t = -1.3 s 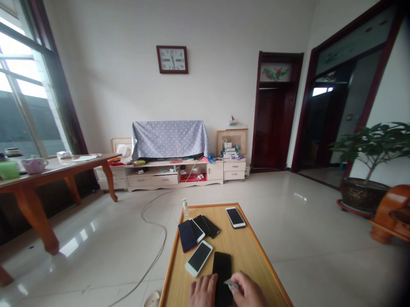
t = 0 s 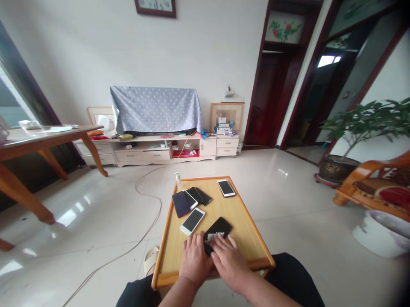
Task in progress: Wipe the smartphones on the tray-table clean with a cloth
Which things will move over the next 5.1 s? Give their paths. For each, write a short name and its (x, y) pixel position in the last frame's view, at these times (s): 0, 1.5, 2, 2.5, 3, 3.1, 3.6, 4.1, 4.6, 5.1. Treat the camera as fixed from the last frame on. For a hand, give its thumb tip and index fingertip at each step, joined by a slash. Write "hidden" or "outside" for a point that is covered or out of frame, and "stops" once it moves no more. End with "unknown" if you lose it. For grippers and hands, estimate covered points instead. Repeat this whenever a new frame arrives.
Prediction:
small white wiping cloth: (215, 237) (213, 219) (214, 218) (215, 223) (214, 242) (216, 239) (222, 224) (219, 222) (222, 219) (225, 227)
right hand: (215, 253)/(209, 242) (215, 225)/(210, 221) (213, 228)/(211, 219) (213, 235)/(210, 225) (214, 255)/(210, 248) (216, 249)/(211, 243) (220, 236)/(217, 230) (216, 232)/(212, 228) (222, 229)/(220, 220) (222, 243)/(217, 234)

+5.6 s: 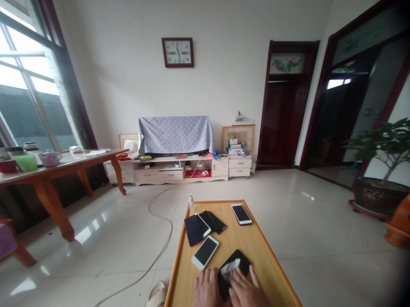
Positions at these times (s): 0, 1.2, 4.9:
black smartphone: (233, 272) (237, 271) (248, 210)
small white wiping cloth: (230, 268) (258, 255) (271, 255)
left hand: (225, 296)/(219, 273) (237, 293)/(232, 273) (250, 211)/(246, 212)
right hand: (231, 290)/(225, 277) (265, 258)/(260, 258) (270, 249)/(266, 250)

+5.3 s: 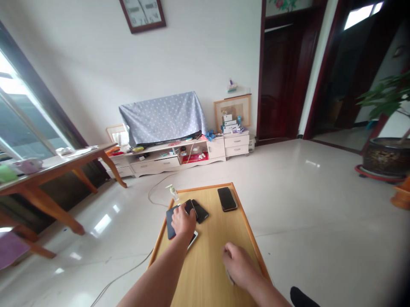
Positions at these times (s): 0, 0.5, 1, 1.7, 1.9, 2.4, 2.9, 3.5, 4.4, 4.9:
red smartphone with dark blue screen: (173, 223) (165, 221) (166, 219) (154, 220) (158, 223) (201, 265) (204, 272) (208, 282) (198, 292) (197, 285)
small white wiping cloth: (230, 276) (223, 275) (223, 272) (226, 280) (225, 274) (229, 251) (216, 255) (216, 256) (211, 258) (193, 281)
left hand: (192, 210)/(185, 205) (177, 224)/(164, 219) (176, 224)/(169, 221) (159, 226)/(160, 227) (160, 236)/(163, 229) (186, 278)/(198, 262) unknown
right hand: (228, 257)/(224, 257) (221, 256)/(219, 258) (221, 255)/(219, 258) (221, 258)/(219, 259) (222, 256)/(221, 256) (229, 241)/(229, 243) (217, 249)/(216, 252) (221, 260)/(216, 261) (211, 280)/(207, 267) (192, 304)/(193, 279)

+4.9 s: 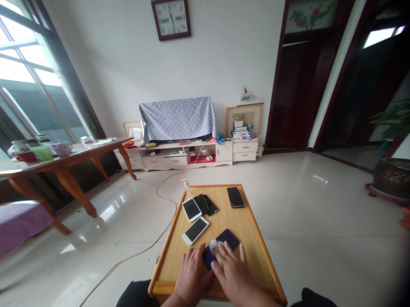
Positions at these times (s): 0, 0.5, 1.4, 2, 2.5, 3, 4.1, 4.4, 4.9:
red smartphone with dark blue screen: (220, 247) (218, 246) (215, 246) (212, 249) (213, 249) (218, 248) (217, 246) (217, 249) (218, 237)
small white wiping cloth: (215, 246) (204, 258) (202, 254) (217, 226) (223, 228) (227, 237) (206, 239) (225, 232) (231, 225)
left hand: (208, 270)/(206, 246) (204, 269)/(203, 244) (199, 264)/(197, 242) (205, 272)/(197, 242) (207, 268)/(201, 242) (211, 267)/(204, 243) (209, 269)/(203, 247) (212, 270)/(207, 258) (206, 250)/(207, 250)
right hand: (216, 260)/(214, 247) (206, 264)/(201, 257) (198, 261)/(194, 255) (212, 239)/(213, 230) (218, 243)/(219, 233) (226, 252)/(225, 242) (210, 249)/(205, 241) (231, 234)/(227, 231) (234, 225)/(231, 223)

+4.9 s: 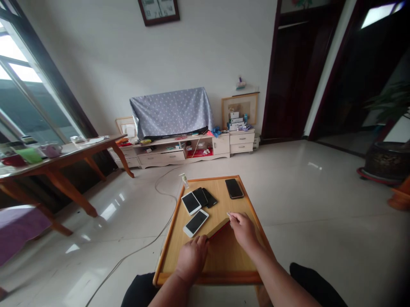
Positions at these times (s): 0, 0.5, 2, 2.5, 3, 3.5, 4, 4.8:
red smartphone with dark blue screen: (218, 229) (222, 226) (219, 233) (215, 237) (213, 238) (218, 234) stops
small white wiping cloth: (230, 216) (216, 226) (230, 229) (221, 223) (217, 222) (208, 236) (212, 243) (210, 230)
left hand: (207, 242)/(208, 242) (210, 236)/(212, 240) (217, 248)/(211, 239) (210, 252)/(204, 229) (208, 251)/(201, 227) (207, 250)/(202, 231) stops
right hand: (233, 216)/(230, 214) (220, 235)/(211, 230) (234, 223)/(232, 224) (219, 234)/(216, 225) (214, 233)/(212, 223) (210, 244)/(209, 231) (213, 255)/(211, 240) (210, 239)/(209, 228)

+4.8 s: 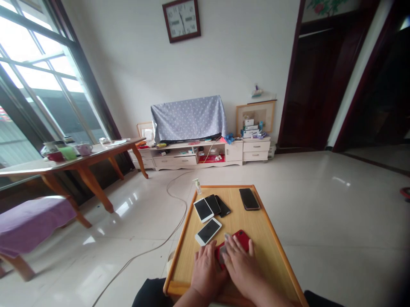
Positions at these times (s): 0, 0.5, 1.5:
small white wiping cloth: (226, 242) (236, 248) (237, 236)
left hand: (223, 266)/(217, 243) (226, 266)/(219, 244) (227, 264)/(226, 250)
right hand: (226, 252)/(224, 239) (232, 267)/(234, 249) (237, 247)/(232, 240)

